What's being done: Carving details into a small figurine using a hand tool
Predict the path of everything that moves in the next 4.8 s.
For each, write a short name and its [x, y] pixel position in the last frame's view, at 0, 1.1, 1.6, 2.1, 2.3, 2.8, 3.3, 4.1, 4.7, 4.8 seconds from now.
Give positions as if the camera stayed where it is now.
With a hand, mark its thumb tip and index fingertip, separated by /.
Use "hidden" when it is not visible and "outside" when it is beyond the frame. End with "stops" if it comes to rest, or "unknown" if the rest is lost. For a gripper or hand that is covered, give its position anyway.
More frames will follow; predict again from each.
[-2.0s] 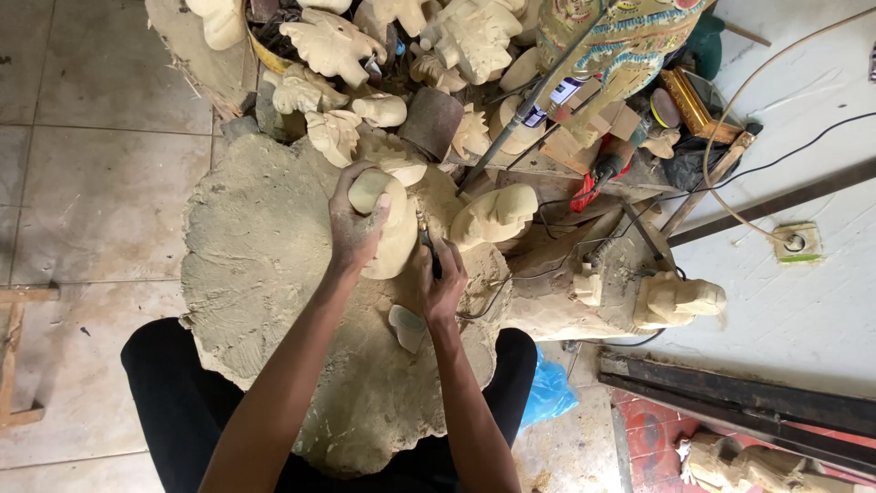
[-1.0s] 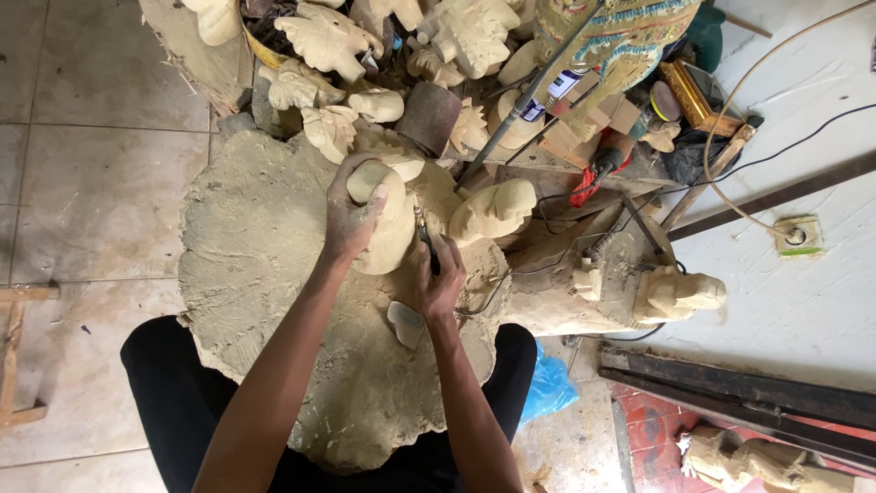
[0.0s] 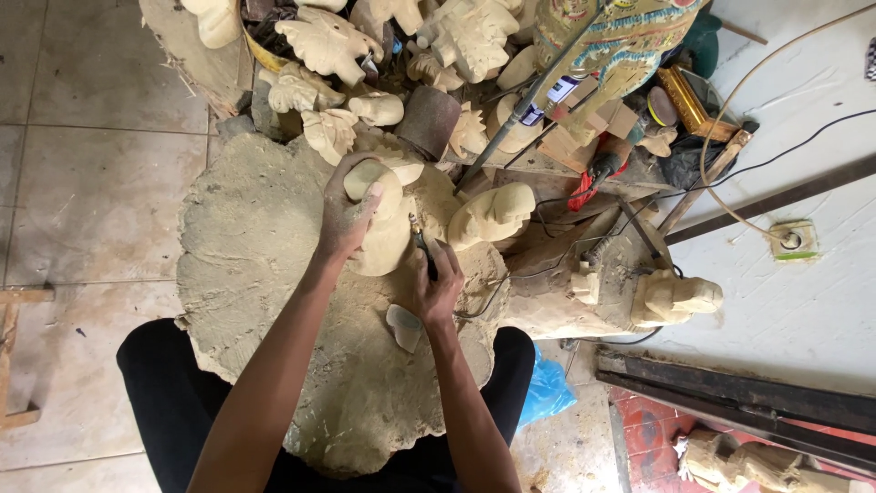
left hand: [382, 188]/[382, 166] [390, 158]/[385, 146] [390, 165]/[386, 150] [391, 165]/[387, 148] [390, 166]/[386, 149] [388, 164]/[385, 149] [389, 165]/[385, 150] [396, 173]/[391, 156] stops

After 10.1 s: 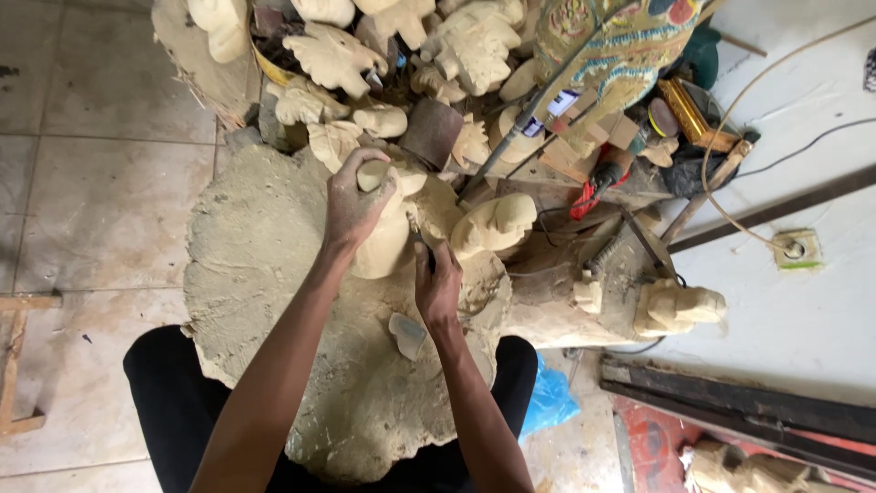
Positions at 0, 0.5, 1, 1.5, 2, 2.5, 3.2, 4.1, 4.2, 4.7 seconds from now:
corded rotary carving tool: [420, 245] [415, 253] [424, 256] [421, 253] [418, 259] [409, 261] [410, 263] [421, 253] [427, 249] [419, 259]
right hand: [418, 242]/[419, 254] [409, 249]/[409, 255] [419, 260]/[421, 251] [419, 254]/[420, 252] [412, 254]/[413, 250] [406, 259]/[406, 252] [405, 260]/[403, 254] [419, 252]/[417, 248] [422, 246]/[424, 240] [415, 257]/[417, 254]

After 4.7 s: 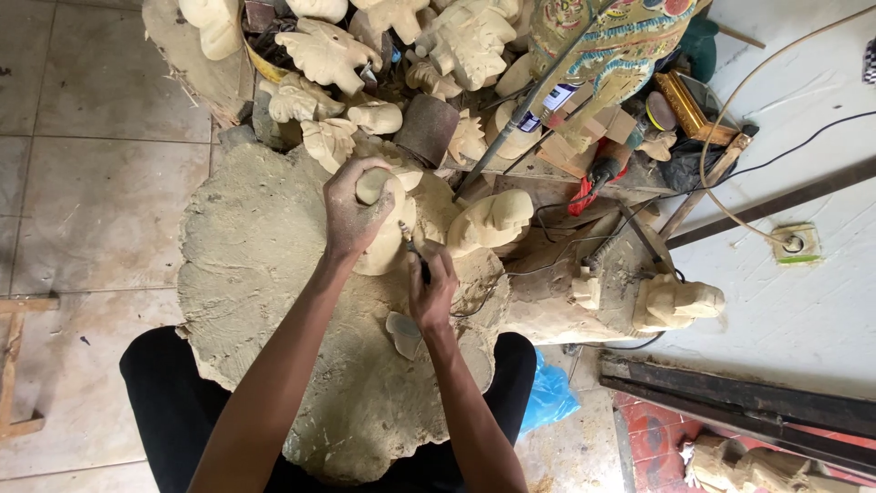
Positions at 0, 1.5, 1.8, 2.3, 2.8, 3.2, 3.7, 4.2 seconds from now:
left hand: [394, 184]/[392, 169] [394, 187]/[393, 172] [395, 186]/[393, 170] [390, 182]/[390, 167] [390, 180]/[389, 165] [384, 178]/[386, 165] [375, 176]/[369, 160] [373, 182]/[362, 162]

